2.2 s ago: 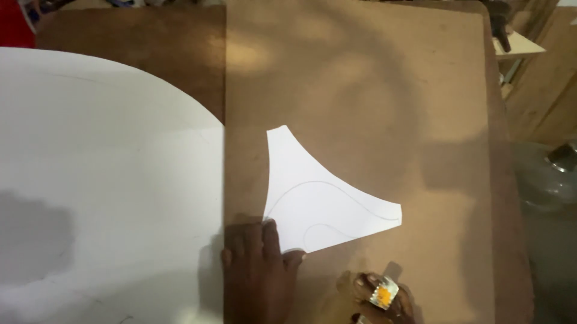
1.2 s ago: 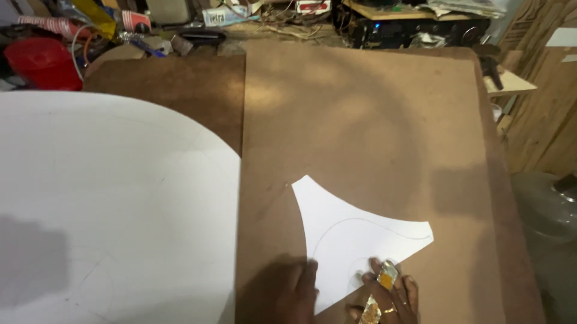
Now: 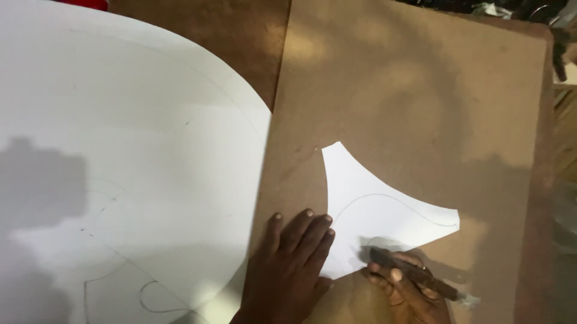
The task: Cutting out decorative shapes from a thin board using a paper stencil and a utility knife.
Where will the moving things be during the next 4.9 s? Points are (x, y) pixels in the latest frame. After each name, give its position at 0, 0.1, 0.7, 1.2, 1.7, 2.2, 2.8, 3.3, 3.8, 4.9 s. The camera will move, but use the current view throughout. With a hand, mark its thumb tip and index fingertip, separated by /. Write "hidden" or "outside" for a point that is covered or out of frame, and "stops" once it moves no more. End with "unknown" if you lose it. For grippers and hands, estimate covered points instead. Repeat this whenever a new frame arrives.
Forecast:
white paper stencil: (371, 212) (370, 215) (365, 180) (360, 181) (361, 179) (360, 181) (361, 181) (362, 180) stops
metal utility knife: (419, 274) (421, 277) (423, 270) (369, 191) (358, 188) (355, 192) (332, 192) (334, 191) (338, 191) (352, 196)
left hand: (327, 277)/(328, 233) (325, 279)/(327, 235) (317, 241)/(325, 176) (312, 242)/(329, 174) (312, 241)/(329, 175) (313, 242)/(329, 176) (317, 238)/(331, 179) (318, 236)/(330, 178) (316, 235)/(330, 177) (318, 231)/(332, 173)
right hand: (399, 273)/(393, 256) (402, 274)/(394, 254) (403, 270)/(392, 256) (339, 203)/(336, 200) (331, 204)/(330, 196) (328, 205)/(325, 197) (330, 206)/(324, 199) (330, 205)/(330, 202) (332, 209)/(331, 203) (341, 220)/(345, 215)

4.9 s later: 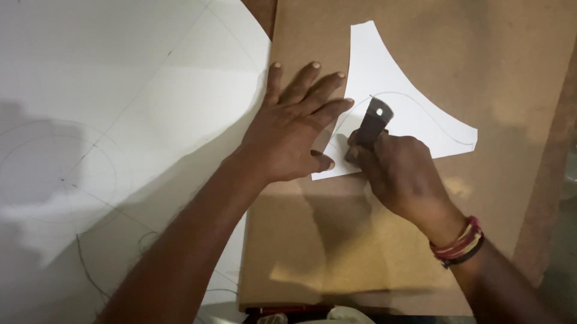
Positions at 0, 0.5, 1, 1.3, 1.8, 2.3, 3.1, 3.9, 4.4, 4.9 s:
white paper stencil: (386, 110) (385, 106) (385, 102) (398, 104) (409, 97) (418, 86) (418, 94) (338, 130) (348, 140) (346, 156)
metal utility knife: (370, 129) (378, 136) (384, 146) (431, 121) (427, 135) (420, 130) (432, 144) (419, 152) (456, 136) (428, 68)
small triangular paper offcut: hidden hidden hidden (334, 163) (348, 164) (363, 165) hidden hidden hidden hidden
left hand: (328, 168)/(347, 103) (328, 164)/(347, 99) (326, 162)/(344, 93) (329, 164)/(352, 95) (338, 160)/(333, 127) (341, 170)/(337, 153) (376, 76)/(400, 26) (306, 171)/(289, 157) (352, 115)/(364, 49) (342, 141)/(332, 75)
right hand: (355, 154)/(359, 151) (361, 157)/(359, 154) (364, 165)/(363, 162) (393, 132)/(385, 129) (395, 132)/(388, 127) (390, 129)/(386, 124) (404, 133)/(400, 125) (389, 150)/(388, 139) (419, 137)/(414, 132) (393, 79)/(391, 72)

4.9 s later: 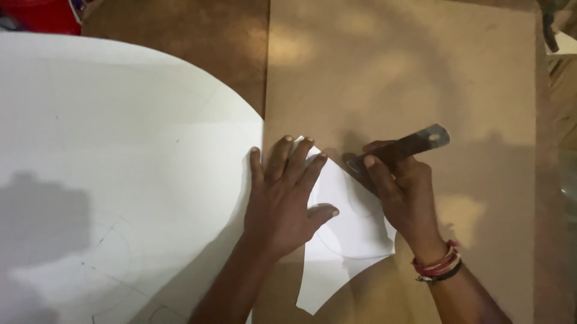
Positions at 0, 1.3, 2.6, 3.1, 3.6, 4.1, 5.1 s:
metal utility knife: (399, 149) (376, 152) (381, 149) (382, 157) (385, 166) (384, 176) (375, 185)
right hand: (372, 159)/(370, 152) (356, 161)/(355, 152) (361, 168)/(357, 163) (362, 175)/(358, 169) (362, 183)/(360, 178) (363, 190)/(361, 183) (366, 200)/(361, 194)

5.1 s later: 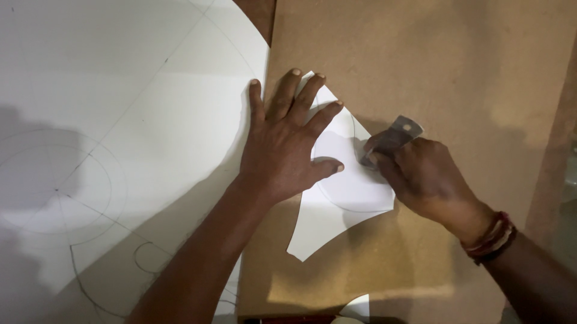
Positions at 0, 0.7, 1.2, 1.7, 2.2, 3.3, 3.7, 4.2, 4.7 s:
white paper stencil: (341, 176) (340, 174) (335, 168) (339, 142) (340, 106) (343, 106) (344, 104) (339, 105) (337, 105)
metal utility knife: (390, 140) (381, 149) (382, 162) (493, 131) (437, 115) (418, 105) (406, 99) (386, 105) (381, 110)
left hand: (336, 169)/(336, 105) (336, 167)/(335, 105) (339, 179)/(329, 119) (310, 199)/(329, 172) (317, 169)/(332, 114) (324, 175)/(337, 106) (328, 175)/(336, 104) (325, 176)/(334, 104) (322, 176)/(332, 105)
right hand: (377, 156)/(372, 149) (375, 165)/(371, 155) (378, 169)/(370, 156) (434, 151)/(426, 140) (397, 129)/(398, 117) (382, 120)/(381, 112) (377, 121)/(378, 105) (361, 128)/(366, 118) (360, 135)/(364, 124)

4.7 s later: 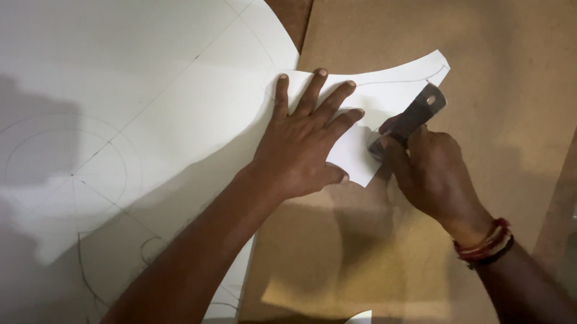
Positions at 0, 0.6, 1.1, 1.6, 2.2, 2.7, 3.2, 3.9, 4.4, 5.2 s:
white paper stencil: (364, 111) (364, 110) (364, 110) (367, 109) (366, 112) (365, 108) (366, 163) (366, 164) stops
metal utility knife: (410, 120) (402, 131) (399, 142) (401, 160) (410, 186) (479, 218) (506, 217) (479, 179) (478, 177) (461, 195)
teardrop-shaped paper offcut: hidden hidden hidden hidden hidden (390, 134) (390, 134) (407, 176) (409, 169) (404, 175)
left hand: (341, 181)/(358, 110) (338, 177)/(355, 112) (339, 178)/(357, 111) (340, 177)/(360, 111) (340, 179)/(361, 112) (343, 178)/(364, 101) (369, 223)/(357, 163) (367, 221)/(353, 168) (370, 223)/(353, 169) (364, 215)/(352, 169)
right hand: (386, 142)/(390, 132) (388, 149)/(392, 149) (386, 159)/(381, 149) (409, 158)/(383, 153) (402, 177)/(386, 161) (444, 216)/(441, 209) (468, 197)/(456, 182) (446, 182)/(433, 185) (444, 173)/(428, 169) (430, 193)/(416, 186)

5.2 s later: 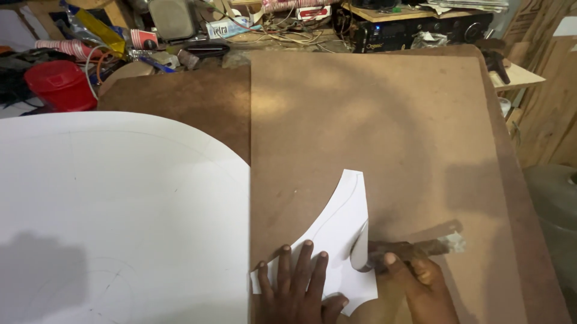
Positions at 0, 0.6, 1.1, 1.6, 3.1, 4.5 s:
white paper stencil: (329, 252) (329, 249) (328, 250) (328, 251) (340, 230) (346, 253)
metal utility knife: (415, 250) (427, 248) (407, 248) (419, 232) hidden (357, 156)
teardrop-shaped paper offcut: (360, 250) (363, 249) (362, 252) (386, 248) hidden hidden
left hand: (345, 297)/(319, 258) (342, 300)/(319, 256) (342, 300)/(320, 256) (342, 300)/(320, 257) (336, 283)/(313, 245) (326, 252)/(308, 196)
right hand: (391, 256)/(379, 253) (411, 251)/(398, 241) (400, 247)/(383, 248) (411, 236)/(395, 243) unknown

